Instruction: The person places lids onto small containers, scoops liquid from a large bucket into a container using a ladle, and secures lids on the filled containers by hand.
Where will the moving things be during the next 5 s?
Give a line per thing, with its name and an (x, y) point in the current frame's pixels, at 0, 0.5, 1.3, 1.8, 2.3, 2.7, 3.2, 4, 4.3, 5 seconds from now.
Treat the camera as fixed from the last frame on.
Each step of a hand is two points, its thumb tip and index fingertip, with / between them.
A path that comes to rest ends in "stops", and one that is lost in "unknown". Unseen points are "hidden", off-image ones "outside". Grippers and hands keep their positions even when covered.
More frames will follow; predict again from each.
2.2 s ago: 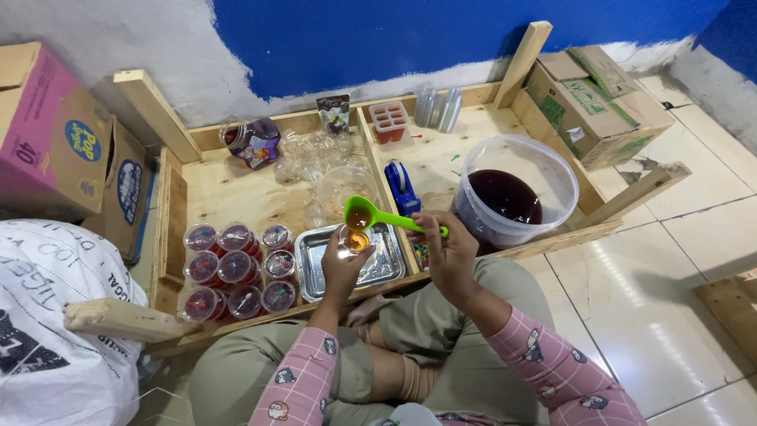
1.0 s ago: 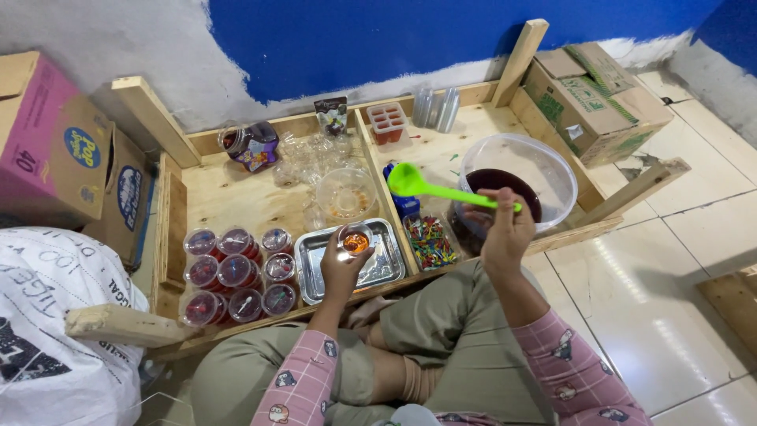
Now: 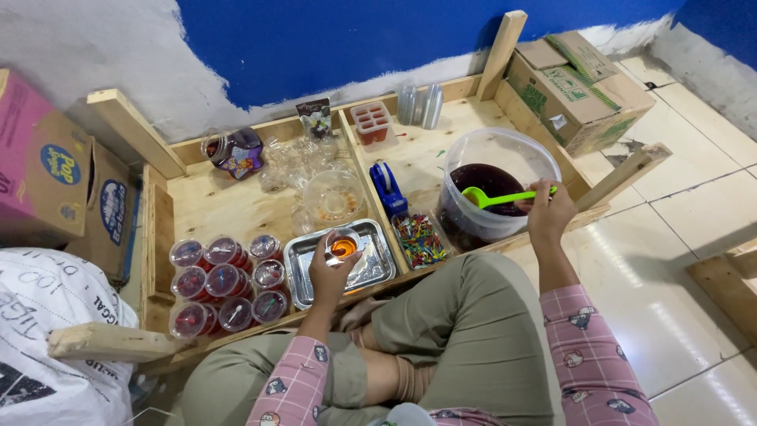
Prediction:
green plastic ladle: (497, 199) (493, 178) (374, 224) (360, 222) (353, 218) (377, 226) (497, 154) (493, 195) (503, 180) (388, 221)
right hand: (546, 179)/(534, 188) (567, 164)/(548, 175) (434, 207)/(420, 217) (407, 226)/(396, 229) (395, 257)/(390, 252) (444, 216)/(428, 222) (517, 170)/(517, 172) (543, 181)/(537, 184) (563, 170)/(552, 175) (444, 211)/(431, 218)

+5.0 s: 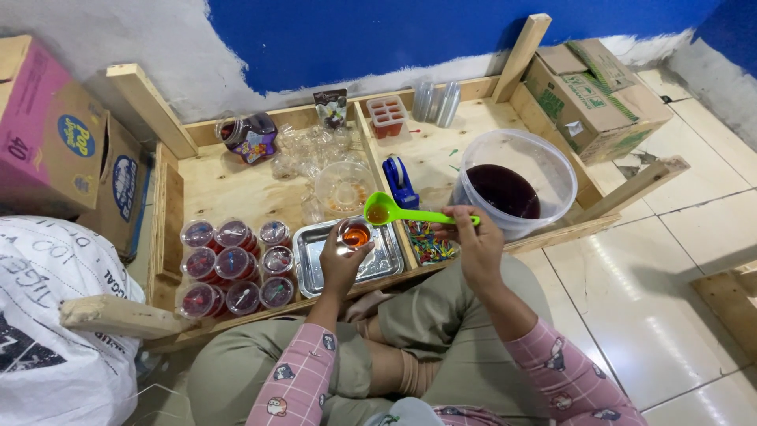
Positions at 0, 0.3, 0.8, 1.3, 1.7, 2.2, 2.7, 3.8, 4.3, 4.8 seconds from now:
green plastic ladle: (405, 214) (368, 226) (359, 232) (523, 157) (510, 204) (519, 181) (426, 199) (327, 210) (382, 186) (365, 168)
right hand: (462, 208)/(448, 214) (415, 241)/(406, 243) (390, 289)/(384, 279) (513, 184)/(515, 178) (524, 190)/(525, 195) (584, 174)/(567, 176) (497, 182)/(479, 187) (409, 257)/(401, 246) (447, 187)/(434, 190) (395, 182)/(389, 183)

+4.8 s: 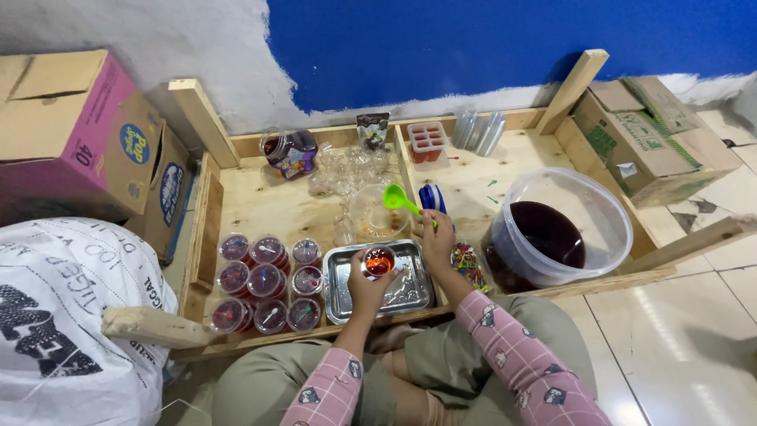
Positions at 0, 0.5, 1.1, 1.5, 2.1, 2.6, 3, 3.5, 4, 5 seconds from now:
green plastic ladle: (406, 204) (410, 221) (400, 301) (369, 294) stops
small clear plastic cup: (378, 262) (370, 258) (367, 267) (371, 265) (371, 269) stops
small clear plastic lid: hidden hidden hidden hidden hidden hidden hidden (353, 215) (366, 227) (369, 263)
left hand: (399, 272)/(369, 252) (389, 270)/(358, 252) (388, 275)/(359, 257) (388, 275)/(367, 258) (381, 284)/(364, 260) (380, 281)/(360, 257) (364, 259)/(348, 233) (361, 261)/(344, 242) (356, 249)/(346, 246) (367, 270)/(358, 260)
right hand: (429, 211)/(423, 211) (460, 219)/(452, 219) (421, 275)/(434, 286) (389, 263)/(385, 260) (386, 271)/(385, 267) (395, 270)/(394, 262) (366, 231)/(365, 224) (349, 225)/(361, 208) (366, 223)/(367, 215) (383, 266)/(379, 262)

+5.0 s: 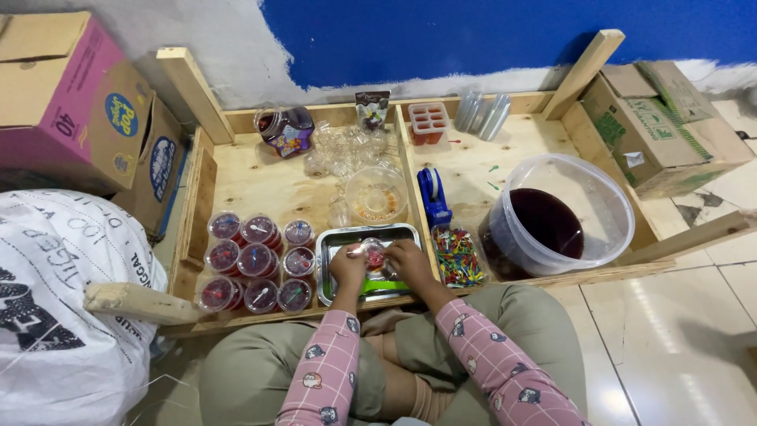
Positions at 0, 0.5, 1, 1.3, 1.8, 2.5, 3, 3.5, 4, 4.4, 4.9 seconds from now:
small clear plastic lid: (373, 252) (374, 256) (373, 261) (373, 264) (377, 264) stops
left hand: (370, 259)/(361, 249) (370, 261)/(362, 256) (360, 263)/(357, 262) (362, 268)/(360, 264) (366, 264)/(366, 257) (380, 281)/(368, 253) (373, 272)/(370, 252) (369, 271)/(368, 255) (365, 271)/(367, 255) (365, 270)/(367, 254) (367, 267)/(367, 262)
right hand: (387, 256)/(382, 251) (384, 260)/(383, 254) (380, 264)/(380, 260) (383, 265)/(384, 257) (381, 271)/(385, 247) stops

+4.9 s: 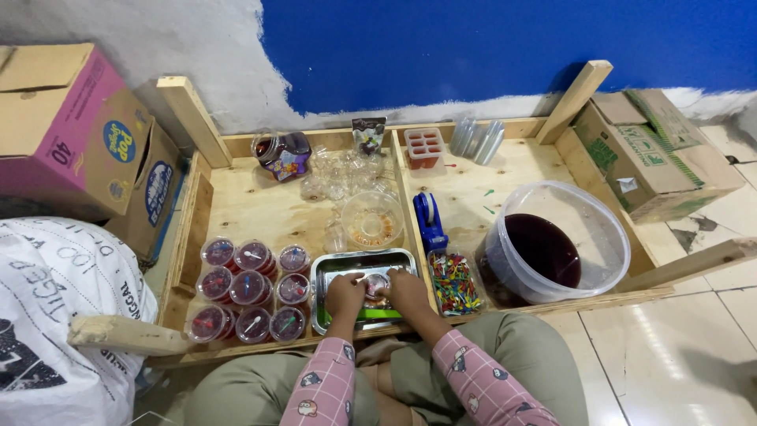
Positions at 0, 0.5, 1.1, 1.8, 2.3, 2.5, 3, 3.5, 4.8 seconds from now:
left hand: (365, 283)/(365, 278) (366, 288)/(364, 279) (364, 289)/(362, 272) (372, 297)/(369, 276) (370, 297)/(372, 274) (363, 290)/(368, 274) (368, 297)/(369, 279) (369, 294)/(367, 283) (376, 260)/(375, 268)
right hand: (378, 291)/(388, 275) (378, 295)/(381, 281) (381, 296)/(393, 286) (384, 295)/(387, 271) (382, 294)/(392, 279) (378, 297)/(395, 288) (377, 302)/(385, 270) (374, 298)/(392, 275) (384, 259)/(380, 275)

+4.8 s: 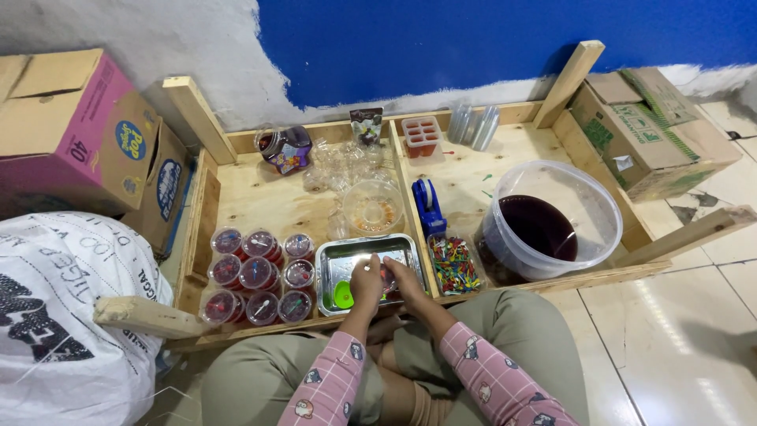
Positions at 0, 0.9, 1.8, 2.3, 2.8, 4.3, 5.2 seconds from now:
small clear plastic cup: (386, 276) (378, 267) (385, 270) (384, 260) stops
small clear plastic lid: (384, 273) (377, 263) (386, 267) (384, 257) stops
left hand: (377, 255)/(376, 263) (367, 246)/(368, 258) (374, 269)/(369, 259) (411, 269)/(412, 265) (431, 271)/(431, 277) (433, 259)/(427, 253) (380, 265)/(376, 263)
right hand: (385, 254)/(382, 270) (374, 269)/(384, 272) (389, 281)/(390, 271) (447, 262)/(446, 255) (446, 264)/(447, 266) (434, 240)/(438, 238) (393, 264)/(393, 261)

